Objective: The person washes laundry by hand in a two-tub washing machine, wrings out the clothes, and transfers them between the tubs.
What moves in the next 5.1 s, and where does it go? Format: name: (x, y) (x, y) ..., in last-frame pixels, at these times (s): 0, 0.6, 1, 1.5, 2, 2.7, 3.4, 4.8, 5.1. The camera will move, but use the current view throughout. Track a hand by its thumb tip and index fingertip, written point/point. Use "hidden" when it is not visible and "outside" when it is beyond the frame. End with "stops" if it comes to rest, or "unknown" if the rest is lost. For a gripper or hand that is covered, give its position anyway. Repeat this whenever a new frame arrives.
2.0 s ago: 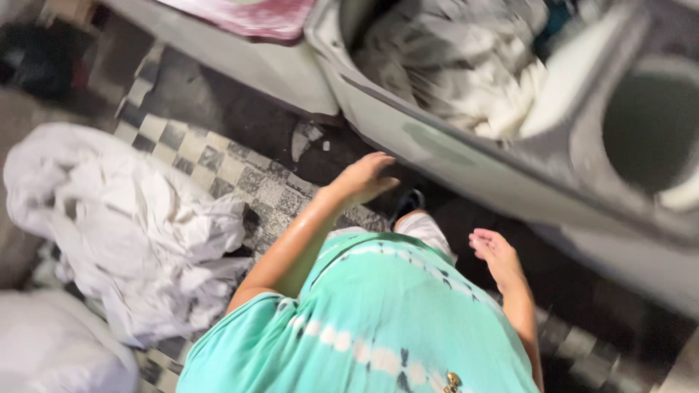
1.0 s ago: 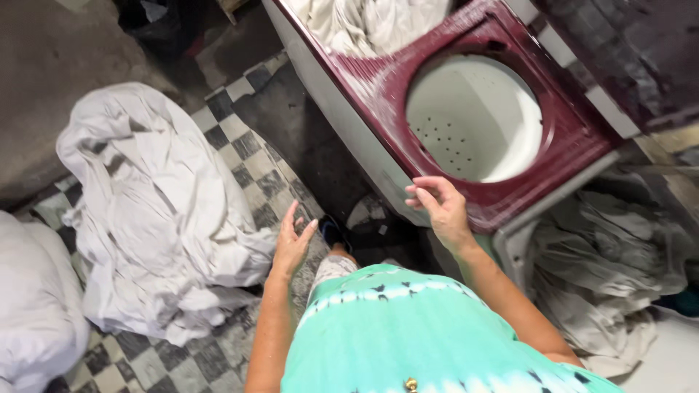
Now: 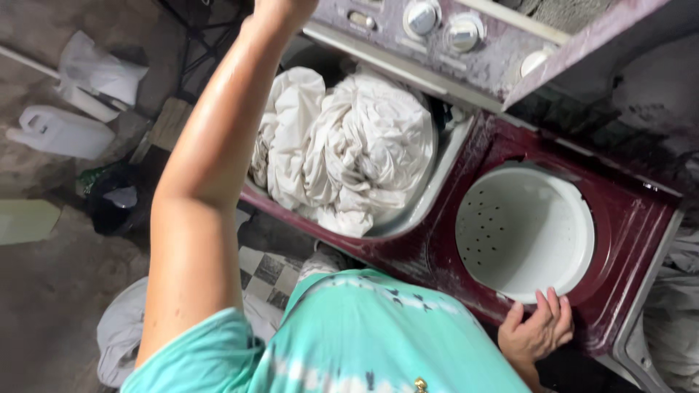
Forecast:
wet white sheet: (391, 136) (391, 136) (391, 136) (391, 136) (380, 186) (401, 290) (490, 323) (450, 263) (448, 252)
crumpled off-white sheet: (339, 158) (339, 158) (339, 158) (339, 158) (319, 197) (314, 235) (314, 235) (314, 235) (314, 192)
left hand: (327, 17)/outside (356, 18)/outside (351, 36)/outside (325, 101)/(285, 50) (313, 175)/(282, 175) (374, 318)/(392, 263) (459, 308)/(464, 277) (437, 244)/(437, 270) (362, 148)/(356, 159)
right hand: (518, 300)/(540, 293) (518, 332)/(530, 327) (513, 345)/(521, 340) (486, 294)/(502, 292) (376, 200)/(403, 177) (395, 311)/(401, 297) (552, 362)/(576, 359) (501, 287)/(508, 264) (419, 244)/(435, 211)

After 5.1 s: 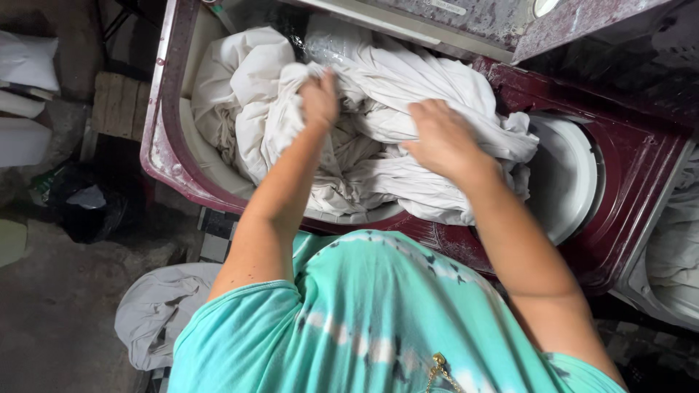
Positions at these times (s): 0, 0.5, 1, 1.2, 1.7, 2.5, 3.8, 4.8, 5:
wet white sheet: (437, 131) (425, 112) (398, 142) (411, 164) (449, 176) (445, 168) (457, 159) (473, 152) (473, 157)
crumpled off-white sheet: (289, 126) (277, 108) (258, 134) (254, 141) (258, 134) (258, 134) (258, 134) (272, 92) (269, 79)
left hand: (329, 72)/(328, 89) (338, 80)/(313, 87) (268, 168)/(271, 158) (197, 127)/(216, 122) (420, 177)/(416, 153) (378, 149)/(364, 145) (439, 174)/(438, 177) (327, 137)/(316, 107) (362, 206)/(373, 161)
right hand: (410, 146)/(418, 108) (384, 105)/(388, 95) (421, 191)/(426, 173) (472, 190)/(479, 167) (541, 207)/(551, 183) (560, 188)/(577, 177) (505, 172)/(524, 148) (414, 206)/(412, 199) (397, 200)/(398, 195)

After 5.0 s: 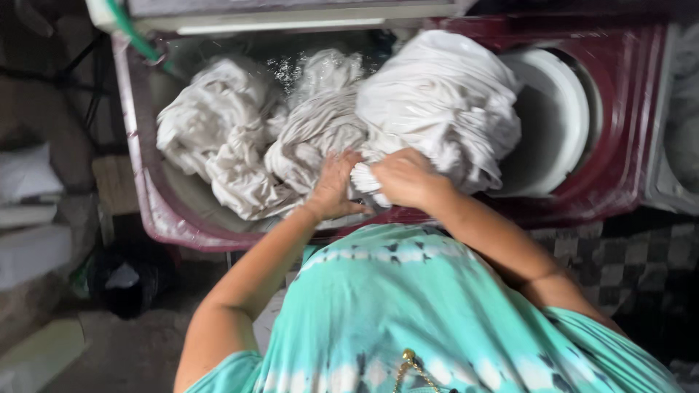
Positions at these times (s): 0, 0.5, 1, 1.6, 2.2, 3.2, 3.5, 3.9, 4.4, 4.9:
wet white sheet: (439, 115) (414, 104) (400, 124) (412, 108) (423, 100) (428, 93) (433, 95) (445, 118) (439, 118) (423, 114)
wet white sheet: (317, 126) (317, 126) (317, 126) (317, 126) (317, 126) (317, 126) (309, 82) (329, 96) (322, 97) (322, 97)
left hand: (359, 202)/(351, 156) (382, 175)/(377, 152) (392, 129)/(371, 89) (341, 138)/(358, 138) (349, 121)/(373, 125) (304, 113)/(300, 111) (342, 113)/(326, 88) (321, 104)/(312, 93) (350, 114)/(389, 135) (351, 111)/(371, 109)
right hand: (386, 186)/(385, 179) (447, 162)/(434, 154) (478, 136)/(482, 115) (301, 115)/(299, 102) (378, 113)/(384, 111) (342, 118)/(340, 106) (353, 145)/(354, 135) (390, 158)/(404, 147) (405, 110)/(420, 107) (365, 97)/(392, 55)

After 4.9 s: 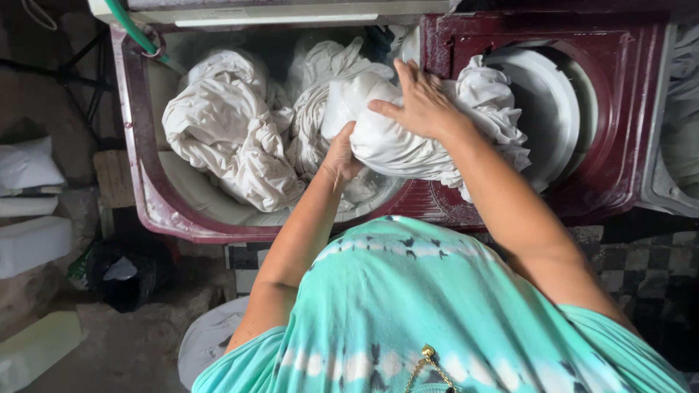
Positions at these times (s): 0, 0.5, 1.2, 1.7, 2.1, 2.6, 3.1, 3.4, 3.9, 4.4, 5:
wet white sheet: (431, 126) (422, 125) (425, 125) (498, 110) (566, 90) (498, 91) (486, 97) (482, 111) stops
wet white sheet: (319, 98) (319, 98) (319, 98) (319, 98) (319, 98) (319, 98) (319, 98) (319, 98) (319, 98) (344, 92) (357, 136)
left hand: (359, 118)/(379, 117) (369, 123)/(382, 124) (364, 131)/(374, 139) (465, 103)/(481, 109) (473, 80)/(465, 73) (339, 165)/(325, 154) (337, 164)/(332, 157) (338, 163)/(335, 158) (343, 169)/(339, 167) (362, 188)/(368, 178) (336, 208)/(334, 164)
right hand: (374, 106)/(403, 64) (344, 114)/(357, 77) (353, 113)/(358, 83) (579, 122)/(578, 118) (617, 77)/(658, 55) (467, 130)/(466, 112) (481, 119)/(481, 115) (476, 114)/(480, 105) (466, 108)/(478, 112) (332, 138)/(306, 105) (362, 197)/(370, 194)

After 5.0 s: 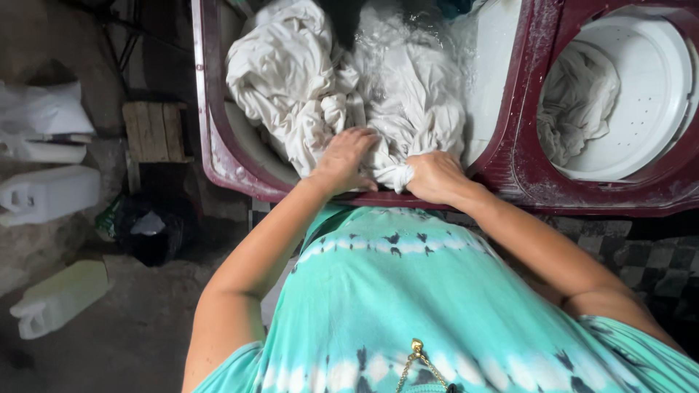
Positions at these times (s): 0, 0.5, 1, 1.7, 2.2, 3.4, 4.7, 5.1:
wet white sheet: (406, 109) (397, 101) (482, 99) (456, 83) (456, 68) (492, 67) (492, 65) (478, 67)
left hand: (373, 186)/(376, 138) (375, 158)/(372, 154) (465, 84)/(445, 90) (427, 74)/(390, 64) (411, 109)/(417, 116) (398, 101)/(391, 119) (417, 125)/(398, 105) (382, 127)/(380, 126)
right hand: (403, 177)/(411, 174) (388, 173)/(401, 140) (572, 96)/(598, 64) (536, 87)/(583, 54) (433, 116)/(439, 118) (448, 117)/(448, 100) (437, 86)/(440, 46) (410, 97)/(424, 88)

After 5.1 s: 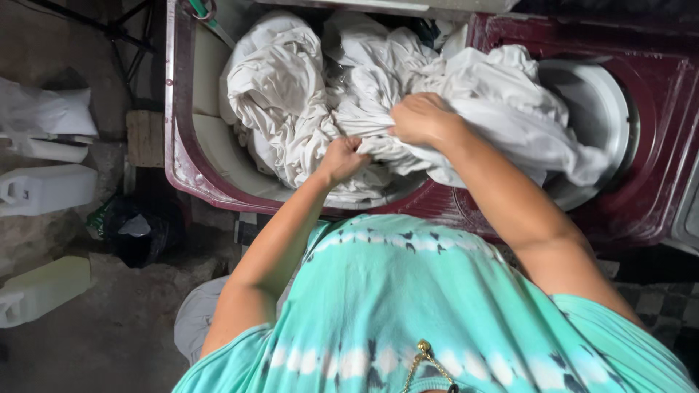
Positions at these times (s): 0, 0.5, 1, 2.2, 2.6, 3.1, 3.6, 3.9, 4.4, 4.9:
wet white sheet: (459, 109) (437, 117) (526, 111) (467, 104) (456, 105) (473, 120) (464, 102) (457, 99) (440, 104) (463, 102)
left hand: (368, 159)/(367, 158) (392, 147)/(374, 104) (523, 90)/(519, 62) (390, 139)/(388, 122) (473, 133)/(479, 108) (427, 41)/(396, 51) (378, 89)/(366, 107) (367, 62)/(369, 75) outside/(391, 22) (399, 76)/(391, 62)
right hand: (393, 133)/(408, 126) (471, 123)/(471, 119) (627, 124)/(671, 79) (413, 138)/(409, 126) (506, 153)/(514, 126) (585, 133)/(594, 96) (392, 129)/(396, 92) (421, 120)/(412, 111) (468, 126)/(471, 128) (414, 127)/(418, 101)

